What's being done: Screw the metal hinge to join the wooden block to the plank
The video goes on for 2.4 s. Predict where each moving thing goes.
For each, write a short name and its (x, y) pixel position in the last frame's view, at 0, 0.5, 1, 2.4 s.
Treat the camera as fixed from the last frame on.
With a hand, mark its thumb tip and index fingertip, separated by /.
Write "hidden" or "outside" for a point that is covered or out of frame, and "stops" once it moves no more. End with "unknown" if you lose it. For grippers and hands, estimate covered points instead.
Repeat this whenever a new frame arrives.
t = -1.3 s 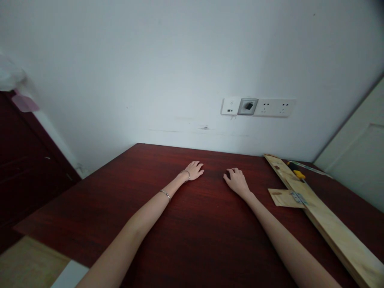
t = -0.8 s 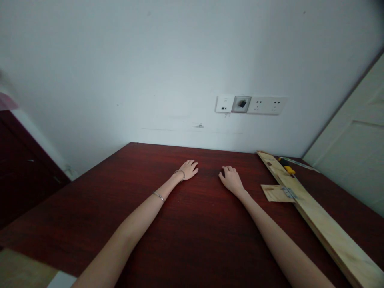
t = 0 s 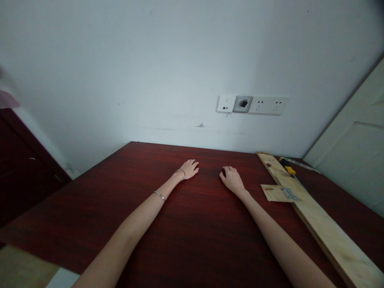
wooden plank with hinged block: (302, 198) (302, 198) (328, 214) (259, 202)
left hand: (198, 169)/(198, 163) (202, 163)/(201, 158) (269, 198)/(261, 179) (230, 194)/(227, 174)
right hand: (222, 172)/(223, 168) (275, 189)/(281, 178) (313, 230)/(337, 232) (255, 218)/(271, 220)

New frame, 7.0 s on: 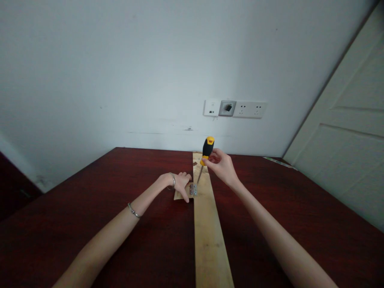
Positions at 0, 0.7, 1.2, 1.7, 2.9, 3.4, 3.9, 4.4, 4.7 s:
yellow and black screwdriver: (205, 158) (205, 160) (203, 161) (203, 161) (202, 161) (202, 162) stops
right hand: (203, 159)/(205, 154) (204, 162)/(205, 156) (203, 163)/(203, 156) (202, 163)/(202, 157) (202, 163)/(201, 157) (202, 165)/(205, 144) (197, 149)/(202, 143) (194, 152)/(198, 147) (192, 151)/(201, 148)

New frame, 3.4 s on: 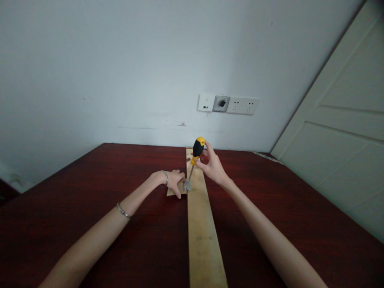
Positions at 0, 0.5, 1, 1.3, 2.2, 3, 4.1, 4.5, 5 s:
right hand: (196, 161)/(199, 139) (191, 145)/(196, 139) (188, 148)/(192, 143) (186, 147)/(194, 144) (190, 146)/(188, 141) (189, 152)/(187, 143) (187, 152)/(187, 142) (186, 151)/(187, 142) (189, 151)/(186, 142)

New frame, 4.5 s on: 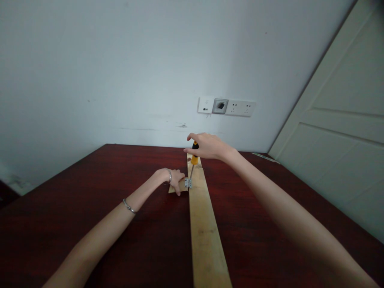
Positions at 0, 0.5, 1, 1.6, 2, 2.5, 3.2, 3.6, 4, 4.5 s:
left hand: (178, 197)/(184, 180) (179, 197)/(184, 180) (178, 197)/(184, 181) (178, 197)/(185, 180) (181, 173)/(181, 167) (184, 166)/(186, 165) (188, 168)/(190, 168) (184, 169)/(188, 168) (179, 193)/(184, 177) (178, 197)/(182, 183)

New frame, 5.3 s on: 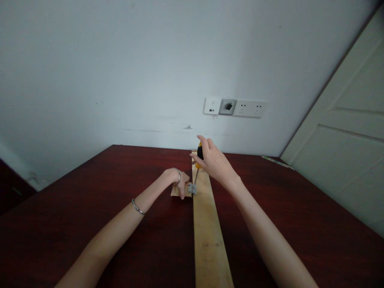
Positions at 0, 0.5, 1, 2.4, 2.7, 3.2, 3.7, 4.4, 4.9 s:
yellow and black screwdriver: (199, 163) (197, 164) (198, 164) (204, 155) (218, 162) (211, 176) (209, 180) stops
left hand: (181, 202)/(185, 188) (182, 201)/(185, 188) (181, 202)/(184, 190) (184, 201)/(184, 190) (188, 188)/(191, 178) (193, 188)/(194, 187) stops
right hand: (196, 154)/(197, 137) (192, 156)/(194, 141) (195, 154)/(193, 144) (205, 147)/(210, 131) (215, 147)/(216, 147) (207, 163)/(206, 162) (205, 167)/(203, 167) stops

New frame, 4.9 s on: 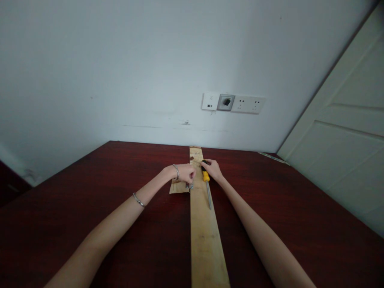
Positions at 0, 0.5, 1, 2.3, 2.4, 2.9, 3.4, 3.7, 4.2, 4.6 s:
left hand: (189, 181)/(191, 181) (191, 181)/(192, 181) (192, 179)/(192, 180) (191, 180)/(192, 179) (192, 180)/(192, 179) (193, 179)/(193, 178) (191, 179)/(192, 178) (191, 180)/(192, 178) (192, 180)/(192, 177) (191, 170)/(191, 167)

